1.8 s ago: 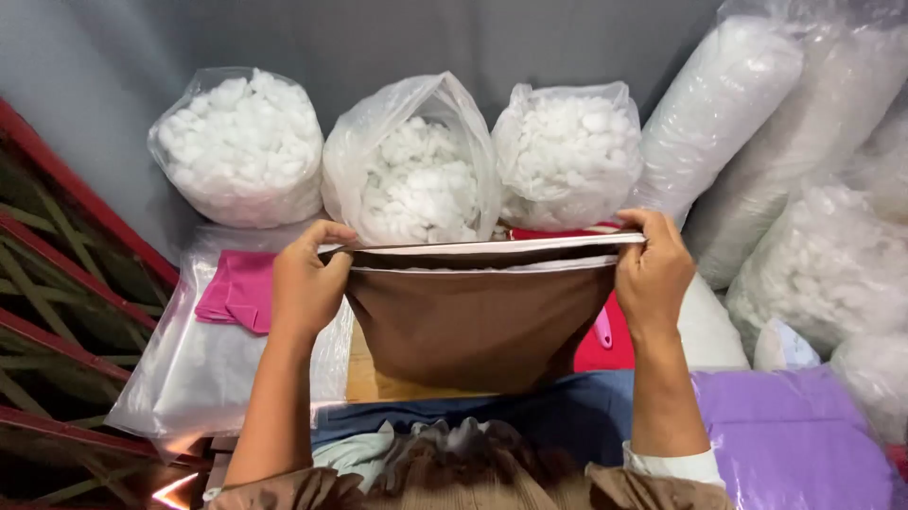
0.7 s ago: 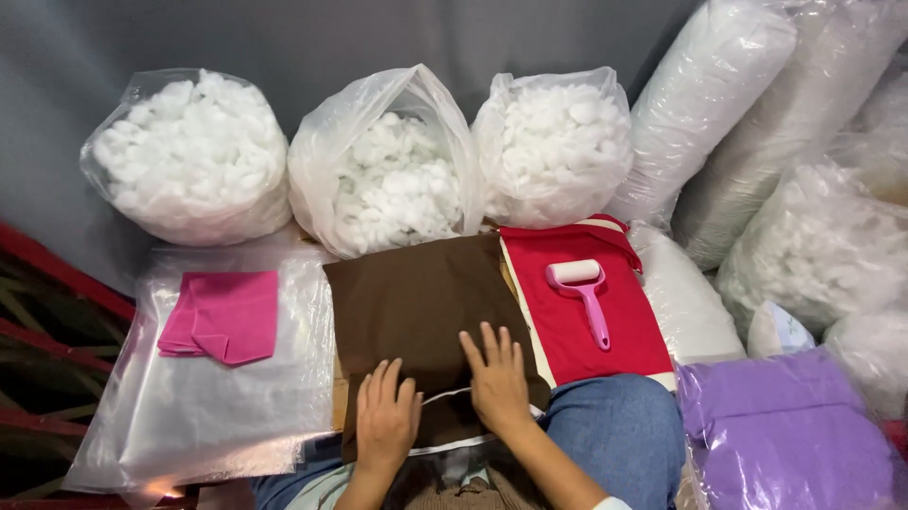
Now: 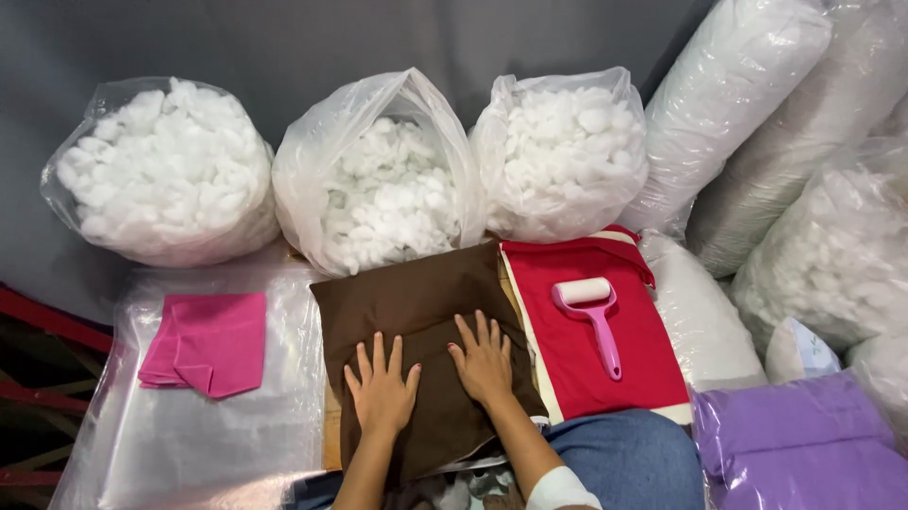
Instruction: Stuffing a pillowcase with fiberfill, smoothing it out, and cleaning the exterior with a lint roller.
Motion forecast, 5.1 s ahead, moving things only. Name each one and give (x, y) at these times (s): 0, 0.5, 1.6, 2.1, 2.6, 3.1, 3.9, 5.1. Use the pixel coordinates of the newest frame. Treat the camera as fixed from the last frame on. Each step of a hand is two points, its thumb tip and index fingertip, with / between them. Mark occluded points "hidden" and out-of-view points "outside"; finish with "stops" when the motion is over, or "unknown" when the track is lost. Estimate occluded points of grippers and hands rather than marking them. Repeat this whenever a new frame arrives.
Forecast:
left hand: (418, 369)/(395, 339) (410, 341)/(385, 320) (452, 299)/(448, 278) (424, 314)/(384, 294) (401, 364)/(382, 339) (405, 400)/(388, 377) (337, 392)/(341, 377) (395, 309)/(380, 287)
right hand: (451, 347)/(460, 315) (448, 330)/(457, 306) (461, 279)/(466, 260) (453, 313)/(466, 290) (457, 344)/(463, 317) (506, 374)/(507, 354) (541, 352)/(535, 353) (445, 293)/(448, 265)

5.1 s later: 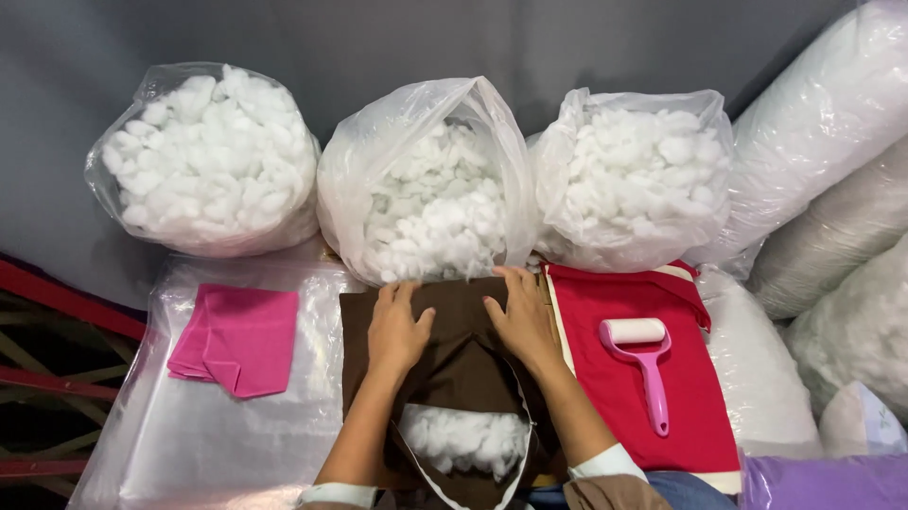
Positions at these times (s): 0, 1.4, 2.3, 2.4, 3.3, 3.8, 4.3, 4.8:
handful of white fiberfill: hidden (483, 358) (478, 407) (477, 416) (471, 422) (489, 436) (477, 436) (458, 430)
left hand: (431, 313)/(418, 285) (440, 354)/(427, 309) (492, 451)/(477, 389) (465, 441)/(475, 402) (441, 420)/(447, 388) (485, 446)/(481, 402) (450, 462)/(449, 407) (439, 448)/(436, 403)
right hand: (488, 301)/(494, 270) (503, 376)/(501, 363) (509, 439)/(493, 378) (509, 437)/(486, 390) (494, 440)/(487, 424) (512, 435)/(495, 409) (518, 457)/(506, 424) (473, 452)/(469, 411)

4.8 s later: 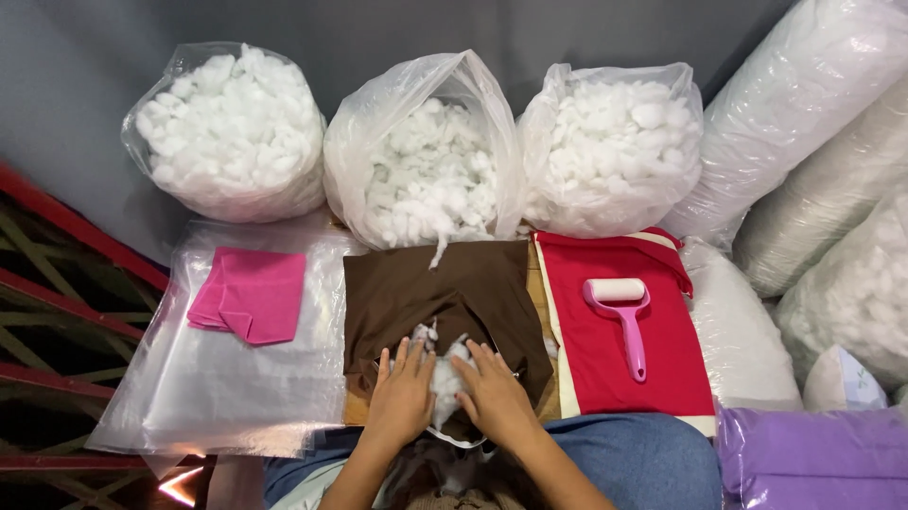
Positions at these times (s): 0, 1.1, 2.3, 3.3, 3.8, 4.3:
left hand: (430, 394)/(429, 354) (444, 386)/(436, 341) (382, 378)/(371, 352) (408, 380)/(410, 362) (439, 232)/(432, 200) (431, 219)/(432, 199)
right hand: (459, 395)/(457, 358) (458, 388)/(462, 340) (547, 367)/(546, 351) (493, 369)/(484, 331) (450, 223)/(451, 185) (465, 188)/(464, 185)

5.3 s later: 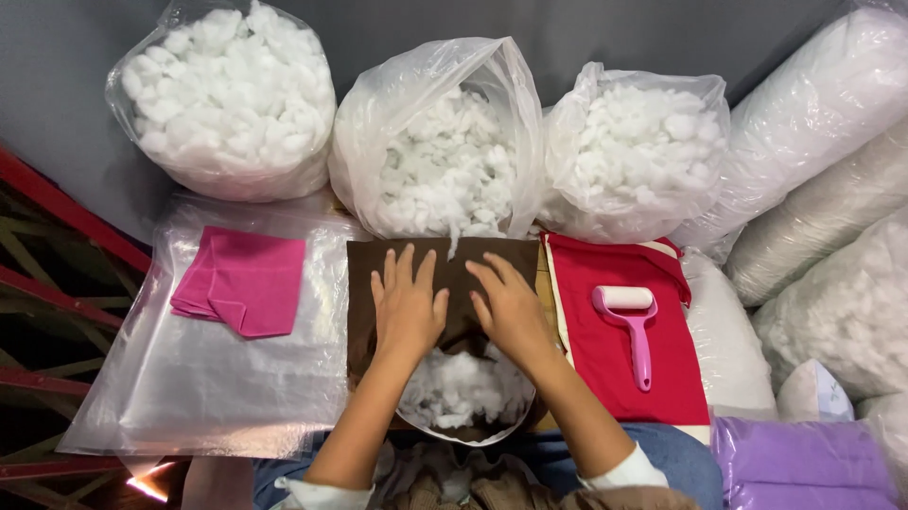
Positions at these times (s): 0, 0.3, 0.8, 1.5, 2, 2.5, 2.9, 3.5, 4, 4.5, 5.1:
handful of white fiberfill: hidden hidden (476, 222) (465, 376) (474, 387) hidden hidden hidden hidden hidden hidden
handful of white fiberfill: hidden hidden hidden hidden hidden hidden hidden (483, 155) (496, 330) (473, 354) (471, 376)
left hand: (444, 293)/(430, 255) (438, 225)/(438, 196) (428, 217)/(430, 198) (457, 390)/(456, 356) (449, 401)/(454, 380) (462, 295)/(457, 266) (452, 196)/(457, 178) (473, 178)/(477, 162) (476, 366)/(473, 328) (486, 434)/(477, 382) (438, 379)/(462, 342)
right hand: (476, 294)/(468, 265) (456, 226)/(446, 191) (475, 205)/(475, 199) (480, 390)/(471, 368) (504, 391)/(498, 372) (477, 324)/(476, 292) (470, 200)/(465, 172) (487, 168)/(482, 164) (511, 381)/(500, 354) (479, 370)/(486, 332) (478, 416)/(473, 383)

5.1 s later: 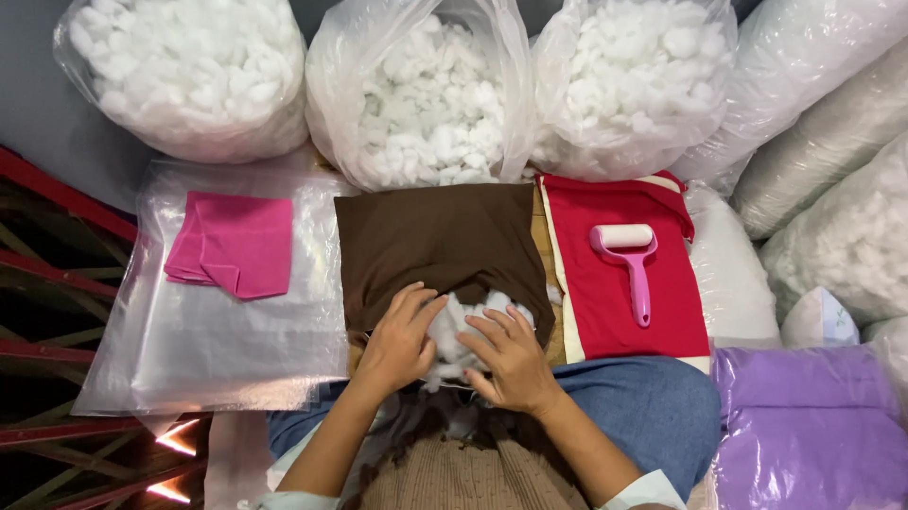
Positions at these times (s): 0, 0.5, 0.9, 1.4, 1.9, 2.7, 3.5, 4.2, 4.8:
brown pillowcase: (441, 269) (441, 269) (441, 269) (441, 269) (450, 262) (461, 226) (437, 289) (445, 277) (445, 277)
left hand: (425, 333)/(446, 296) (429, 342)/(435, 314) (442, 332)/(441, 297) (398, 341)/(384, 303) (360, 297)/(365, 285) (310, 186)/(329, 180) (366, 395)/(378, 380) (447, 288)/(432, 257) (430, 276)/(408, 252)
right hand: (465, 367)/(460, 335) (464, 337)/(468, 316) (460, 333)/(459, 300) (535, 320)/(532, 288) (557, 295)/(558, 283) (610, 177)/(584, 153) (548, 329)/(533, 323) (458, 276)/(467, 247) (455, 268)/(473, 241)

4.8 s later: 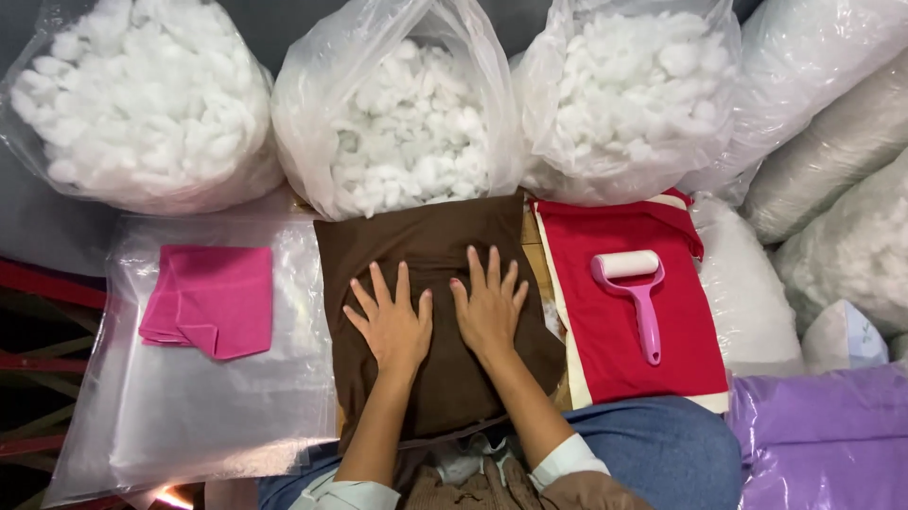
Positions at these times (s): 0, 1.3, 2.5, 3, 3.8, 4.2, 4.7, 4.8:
brown pillowcase: (437, 319) (437, 298) (446, 315) (454, 336) stops
left hand: (427, 293)/(402, 266) (295, 310)/(297, 282) (327, 384)/(322, 376) (438, 333)/(422, 306) (441, 436)/(438, 435) (425, 420)/(436, 405) (454, 425)/(449, 401) (443, 370)/(441, 335)
right hand: (453, 283)/(472, 251) (592, 258)/(595, 256) (559, 325)/(558, 323) (463, 327)/(469, 296) (467, 428)/(450, 407) (468, 433)/(458, 416) (474, 418)/(457, 374) (482, 372)/(462, 333)

